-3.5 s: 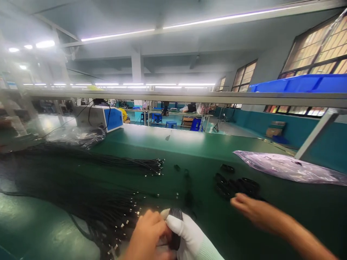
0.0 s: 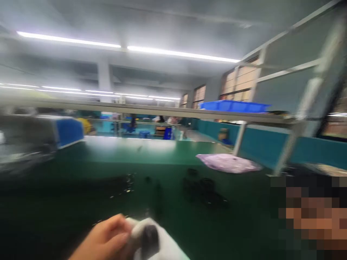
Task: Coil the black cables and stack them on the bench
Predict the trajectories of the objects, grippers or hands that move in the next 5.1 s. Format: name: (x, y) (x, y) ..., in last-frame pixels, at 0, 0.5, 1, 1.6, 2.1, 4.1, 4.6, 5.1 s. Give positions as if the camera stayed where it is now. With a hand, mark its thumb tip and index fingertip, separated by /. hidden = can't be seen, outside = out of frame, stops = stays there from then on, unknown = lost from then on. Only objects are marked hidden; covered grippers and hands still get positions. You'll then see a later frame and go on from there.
black cable: (149, 241) (141, 248) (136, 241) (131, 245) (136, 242) hidden (221, 197) (221, 197)
black cable: hidden hidden hidden hidden hidden (85, 192) (87, 197) (154, 237)
right hand: (147, 244)/(137, 238) (142, 225)/(128, 240) outside/(126, 239) outside/(125, 249) outside/(124, 249) unknown

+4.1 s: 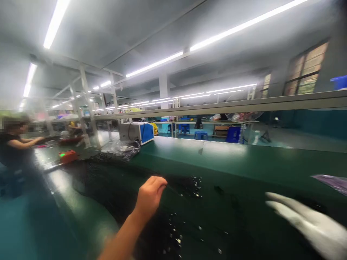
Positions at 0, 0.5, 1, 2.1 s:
black cable: (167, 186) (168, 190) outside outside
left hand: (160, 182)/(165, 182) (164, 193)/(163, 191) outside unknown

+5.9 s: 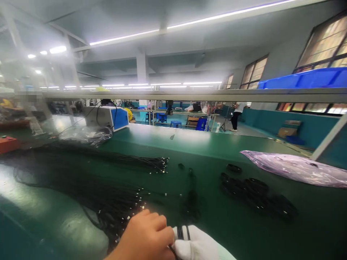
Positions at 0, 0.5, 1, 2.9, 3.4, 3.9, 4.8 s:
left hand: (173, 242)/(167, 245) (151, 228)/(157, 229) (175, 246)/(167, 259) unknown
right hand: (177, 246)/(167, 239) (188, 220)/(178, 216) (183, 213)/(177, 209) unknown

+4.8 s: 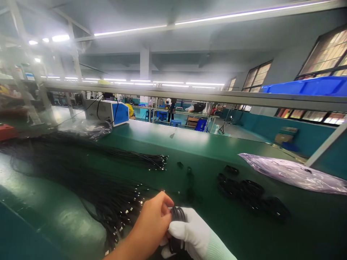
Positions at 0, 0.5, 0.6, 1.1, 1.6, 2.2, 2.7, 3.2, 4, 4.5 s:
black cable: (177, 227) (177, 227) (177, 230) (179, 227) (217, 203) (198, 209) (190, 215) (182, 222) (188, 218) (185, 218)
left hand: (170, 215)/(173, 209) (164, 217)/(174, 218) (164, 218)/(174, 215) (166, 213)/(171, 209) (170, 203)/(172, 203) (186, 208)/(178, 212) unknown
right hand: (173, 229)/(163, 231) (169, 239)/(163, 233) (169, 235)/(165, 229) (173, 232)/(167, 222) (212, 192)/(205, 189) (190, 204)/(186, 200) unknown

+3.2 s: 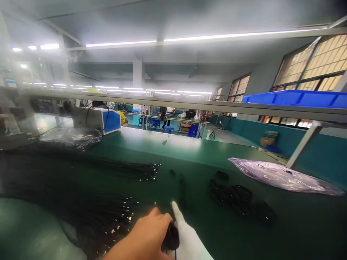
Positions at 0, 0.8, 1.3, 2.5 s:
black cable: (172, 236) (177, 231) (174, 231) (164, 232)
left hand: outside/(173, 230) (165, 227)/(179, 211) (163, 216)/(172, 215) (158, 222)/(161, 219)

